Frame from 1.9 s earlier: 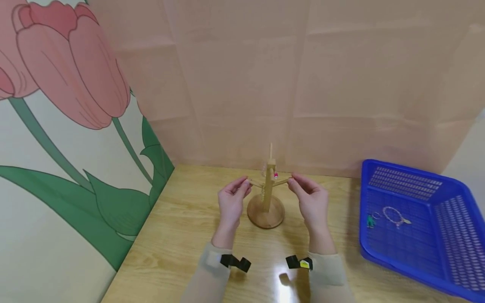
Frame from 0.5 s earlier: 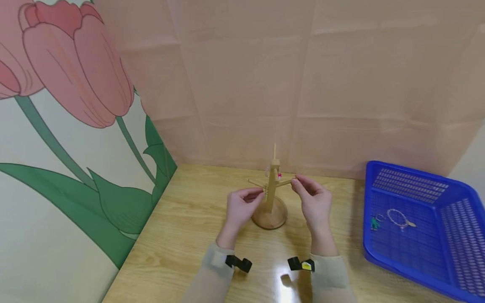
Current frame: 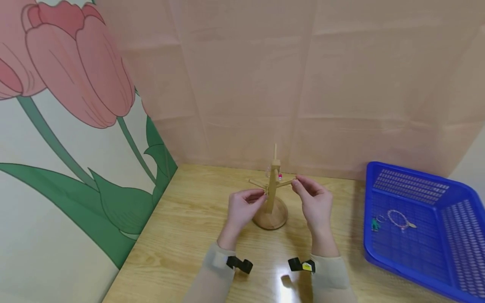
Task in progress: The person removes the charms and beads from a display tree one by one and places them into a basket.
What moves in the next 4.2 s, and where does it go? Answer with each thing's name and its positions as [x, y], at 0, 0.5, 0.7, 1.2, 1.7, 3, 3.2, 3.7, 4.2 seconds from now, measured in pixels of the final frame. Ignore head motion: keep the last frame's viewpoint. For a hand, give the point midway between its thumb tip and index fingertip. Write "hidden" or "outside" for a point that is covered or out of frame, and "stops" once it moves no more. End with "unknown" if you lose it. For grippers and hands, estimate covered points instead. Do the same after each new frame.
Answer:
yellow-green beaded bracelet: [267, 191] [267, 191] [267, 191] [267, 191] hidden [257, 186] [254, 185] [245, 180] [239, 181]

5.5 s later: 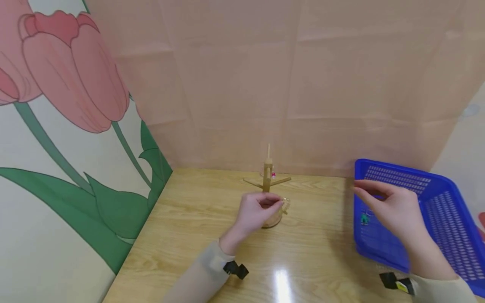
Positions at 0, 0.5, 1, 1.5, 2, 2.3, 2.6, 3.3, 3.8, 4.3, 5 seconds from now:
yellow-green beaded bracelet: [285, 206] [329, 214] [377, 227] [390, 235] [385, 231] [379, 242] stops
left hand: [292, 203] [340, 209] [390, 221] [406, 233] [399, 229] [398, 222] [391, 212] [379, 215] [338, 205] [286, 187] [272, 178]
right hand: [364, 186] [384, 192] [405, 191] [413, 192] [421, 194] [425, 194] [422, 193] [409, 188] [394, 186] [362, 178] [329, 175]

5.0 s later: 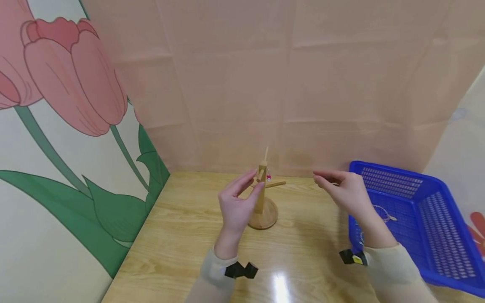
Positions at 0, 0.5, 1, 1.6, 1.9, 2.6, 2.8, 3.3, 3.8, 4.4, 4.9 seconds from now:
pale pink bracelet with magenta charm: [268, 176] [268, 176] [268, 176] [268, 176] [270, 175] [272, 175] [273, 174] [275, 168] [279, 160] [284, 153] [294, 159]
right hand: [323, 176] [302, 172] [294, 171] [280, 172] [277, 170] [279, 168] [279, 167] [282, 162] [288, 153] [294, 148] [305, 153]

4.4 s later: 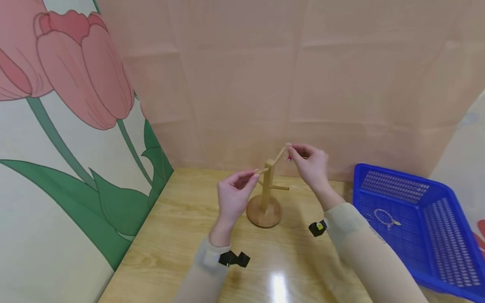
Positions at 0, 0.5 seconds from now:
pale pink bracelet with magenta charm: [288, 152] [298, 158]
right hand: [298, 148] [310, 153]

